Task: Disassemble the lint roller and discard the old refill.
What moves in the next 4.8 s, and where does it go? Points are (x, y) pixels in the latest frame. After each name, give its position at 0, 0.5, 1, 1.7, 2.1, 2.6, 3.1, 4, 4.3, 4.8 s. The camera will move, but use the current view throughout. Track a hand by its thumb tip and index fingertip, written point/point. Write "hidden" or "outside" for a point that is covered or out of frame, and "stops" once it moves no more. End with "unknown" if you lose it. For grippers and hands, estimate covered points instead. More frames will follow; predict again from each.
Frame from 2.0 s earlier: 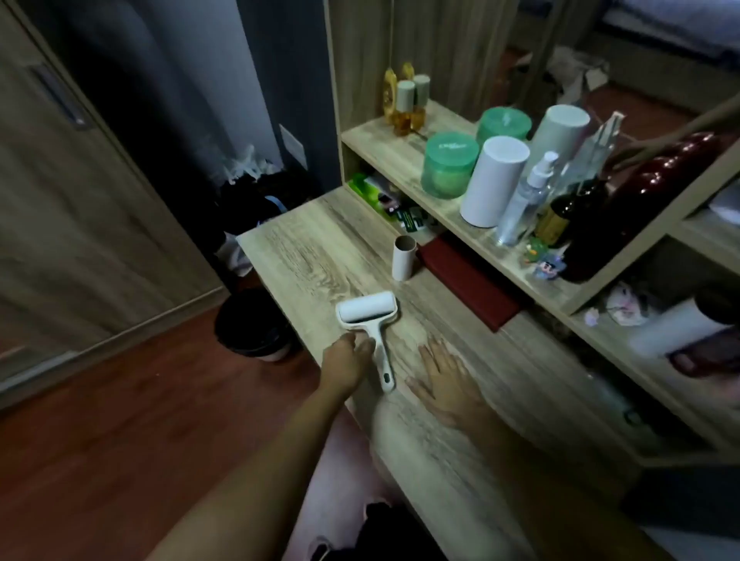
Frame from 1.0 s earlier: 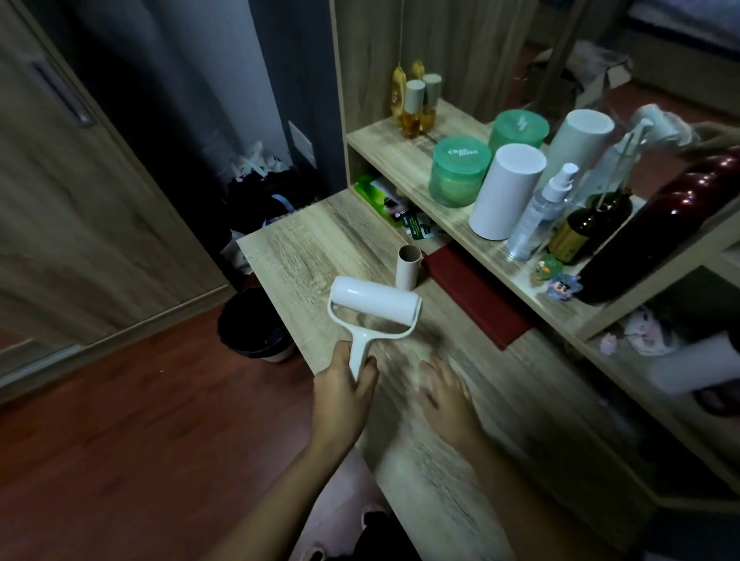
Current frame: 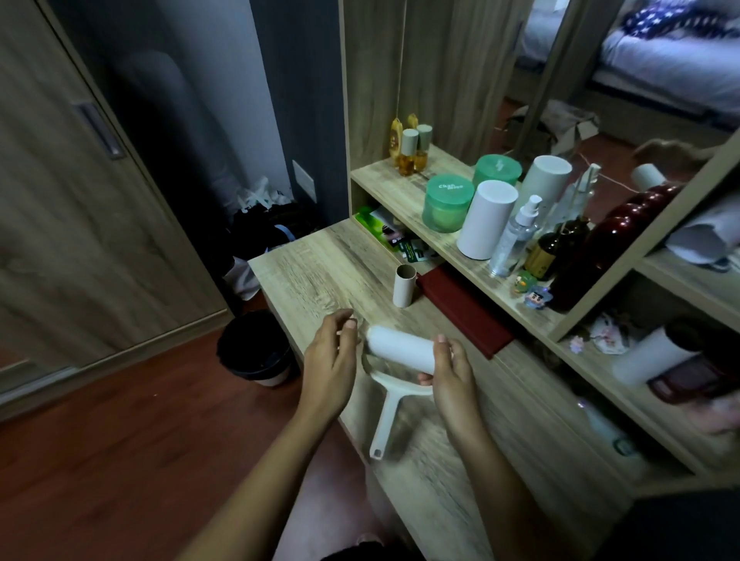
white lint roller handle: (394, 394) (411, 408) (425, 414) (428, 390) (415, 385) (414, 386) (422, 388) (428, 388) (412, 384) (418, 387)
white lint refill roll (old): (402, 348) (416, 359) (422, 362) (417, 340) (403, 330) (406, 331) (418, 333) (414, 327) (392, 319) (393, 321)
round white end cap: (370, 339) (387, 355) (397, 370) (381, 347) (361, 336) (363, 333) (379, 330) (369, 325) hidden hidden
round white end cap: hidden hidden hidden hidden hidden hidden hidden (459, 327) (435, 318) (432, 317)
left hand: (354, 320)/(355, 310) (408, 359)/(394, 337) (421, 370)/(397, 363) (404, 345)/(387, 324) (376, 332)/(372, 317) (377, 324)/(375, 311) (406, 329)/(392, 298) (388, 324)/(381, 304) (360, 310)/(368, 295) (365, 311)/(369, 300)
right hand: (439, 337)/(428, 337) (443, 341)/(433, 345) (439, 340)/(432, 347) (447, 319)/(433, 317) (441, 322)/(428, 306) (442, 328)/(434, 309) (453, 331)/(443, 316) (451, 327)/(444, 307) (426, 330)/(424, 294) (436, 324)/(424, 292)

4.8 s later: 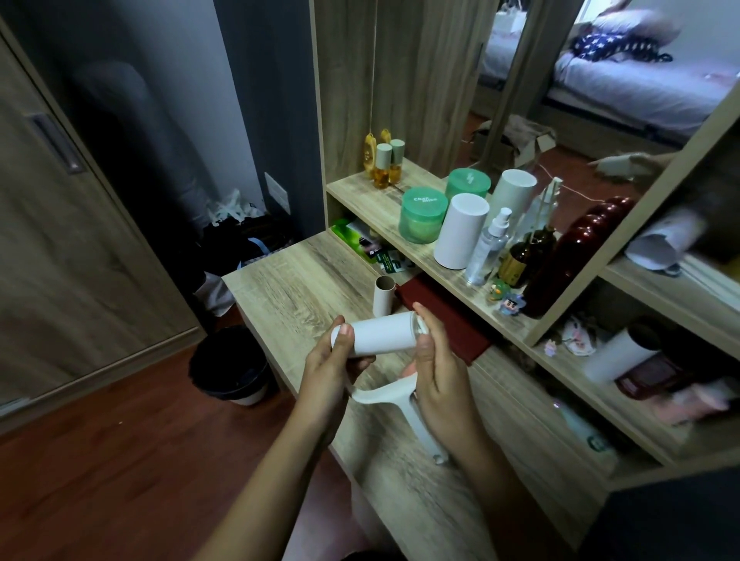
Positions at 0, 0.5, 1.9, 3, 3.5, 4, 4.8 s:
white lint roller handle: (405, 399) (400, 406) (426, 412) stops
white lint refill roll (old): (377, 334) (374, 337) (352, 345) (353, 350) (382, 336) (388, 335) (406, 322)
round white end cap: hidden hidden hidden hidden (349, 337) (356, 338) (352, 371)
round white end cap: (415, 329) (410, 326) (381, 336) (386, 344) hidden hidden hidden
left hand: (348, 325)/(352, 314) (341, 329)/(351, 322) (325, 342)/(333, 339) (329, 346)/(331, 338) (359, 344)/(351, 318) (359, 350)/(352, 324) (358, 385)/(348, 370)
right hand: (421, 336)/(407, 305) (417, 346)/(409, 316) (426, 362)/(428, 368) (377, 355)/(382, 329) (405, 338)/(400, 315) (411, 335)/(407, 313) (427, 323)/(426, 305)

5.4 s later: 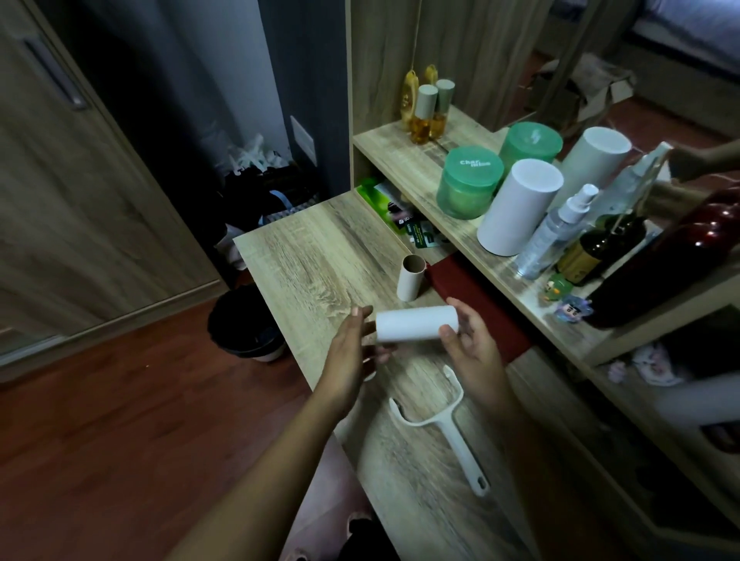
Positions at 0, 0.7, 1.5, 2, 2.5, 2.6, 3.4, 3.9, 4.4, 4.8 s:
white lint refill roll (old): (416, 324) (379, 328) (385, 330) (394, 334) (391, 335) (389, 332) (351, 327) (333, 338) (310, 339) (213, 367)
round white end cap: hidden (406, 334) (415, 339) (429, 346) (430, 348) (429, 342) (415, 351) (404, 357) stops
left hand: (360, 309)/(379, 309) (352, 312)/(369, 324) (358, 316)/(372, 330) (366, 321)/(378, 335) (364, 323)/(378, 339) (363, 321)/(376, 336) (319, 321)/(331, 334) (299, 330)/(314, 341) (265, 336)/(281, 344) (136, 369)/(151, 375)
right hand: (440, 329)/(443, 301) (391, 363)/(400, 322) (397, 365)/(412, 328) (412, 366)/(422, 329) (411, 367)/(427, 332) (411, 362)/(427, 331) (411, 367)/(410, 336) (407, 368)/(394, 343) (377, 340)/(370, 324) (182, 358)/(182, 354)

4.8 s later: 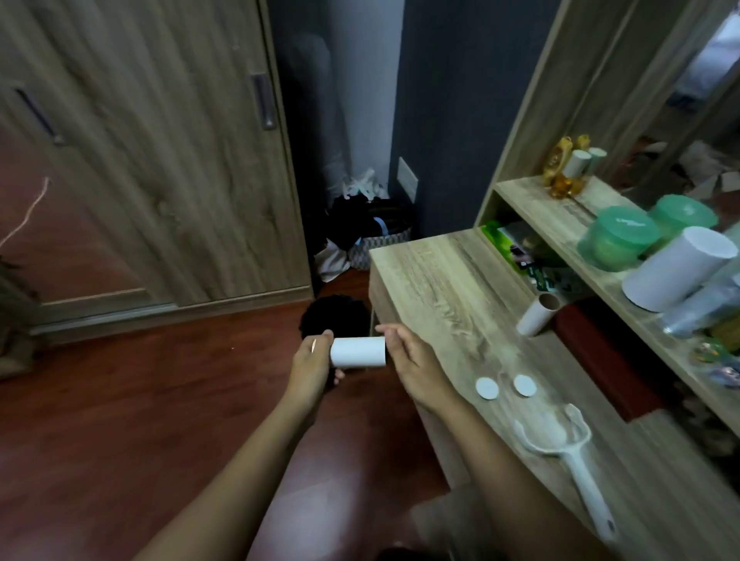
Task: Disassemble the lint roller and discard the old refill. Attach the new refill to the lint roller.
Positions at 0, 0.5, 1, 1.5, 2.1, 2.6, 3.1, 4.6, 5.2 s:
white lint refill roll (old): (357, 352) (317, 322) (336, 327) (345, 347) (340, 347) (340, 347) (340, 347) hidden hidden
round white end cap: (525, 385) (525, 385) (525, 385) (525, 385) (525, 385) (525, 385) (525, 385) (522, 387) (586, 354)
left hand: (330, 333)/(337, 342) (289, 283)/(295, 296) (293, 298)/(287, 302) (306, 319)/(300, 321) (306, 320)/(299, 320) (293, 265)/(291, 270) (307, 250)/(309, 250) (539, 317)/(535, 307) (508, 307)/(512, 316)
right hand: (385, 331)/(371, 329) (318, 296)/(319, 297) (333, 303)/(338, 307) (337, 327)/(343, 331) (338, 324)/(345, 322) (320, 274)/(332, 273) (341, 270)/(355, 259) (524, 395)/(517, 373) (581, 366)/(591, 340)

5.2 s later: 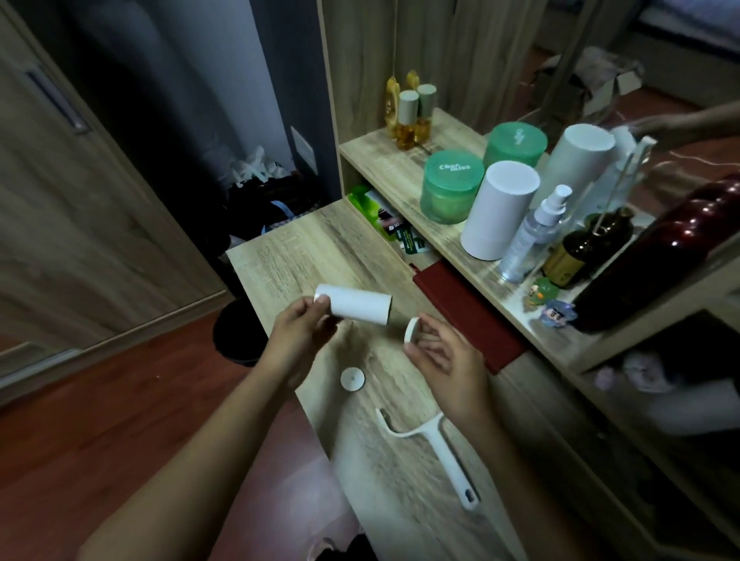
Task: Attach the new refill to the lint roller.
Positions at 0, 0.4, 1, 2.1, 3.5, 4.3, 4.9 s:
white lint refill roll (new): (353, 304) (353, 320) (351, 321) (409, 322) (425, 313) (392, 324) (354, 335)
round white end cap: (353, 378) (353, 378) (353, 378) hidden (382, 311) (348, 305) (314, 321)
round white end cap: (412, 331) (392, 348) (395, 348) (458, 324) hidden hidden (396, 348)
left hand: (326, 298)/(327, 309) (314, 309)/(327, 309) (316, 302)/(334, 298) (364, 381)/(366, 380) (403, 334)/(395, 301) (352, 329)/(343, 289) (330, 320)/(324, 307)
right hand: (404, 346)/(417, 313) (384, 366)/(408, 299) (391, 354)/(410, 290) (457, 323)/(438, 315) (484, 305)/(443, 287) (448, 331)/(415, 311) (397, 349)/(407, 316)

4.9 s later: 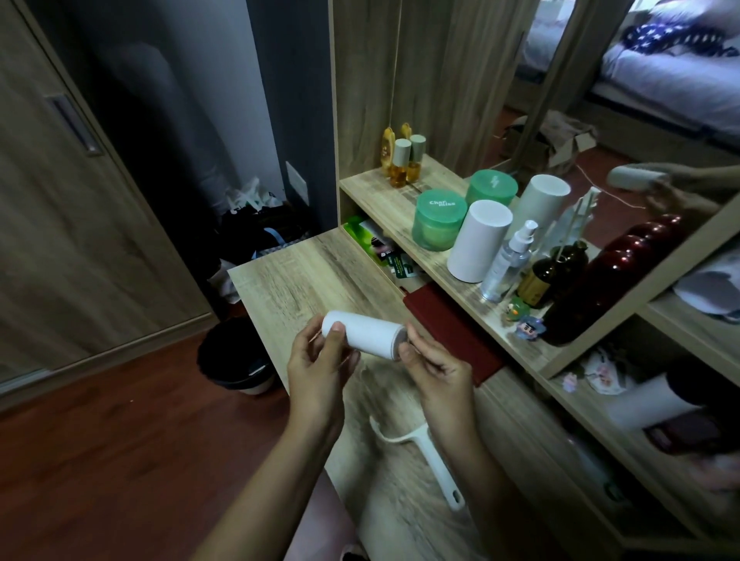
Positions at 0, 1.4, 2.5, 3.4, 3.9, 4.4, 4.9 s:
white lint roller handle: (423, 441) (428, 380) (404, 384) (407, 350) (391, 376) (396, 384) (401, 374)
white lint refill roll (new): (364, 334) (370, 364) (369, 349) (370, 318) (365, 329) (381, 330) (397, 318)
round white end cap: (326, 325) (380, 398) hidden hidden hidden hidden hidden
left hand: (340, 325)/(333, 315) (371, 354)/(365, 330) (391, 369)/(376, 313) (395, 329)/(371, 298) (389, 330)/(384, 303) (402, 335)/(403, 303) (401, 342)/(389, 312)
right hand: (398, 350)/(407, 321) (428, 334)/(422, 341) (417, 318)/(410, 325) (412, 316)/(401, 313) (400, 348)/(393, 339) (397, 360)/(386, 366) (405, 374)/(394, 394)

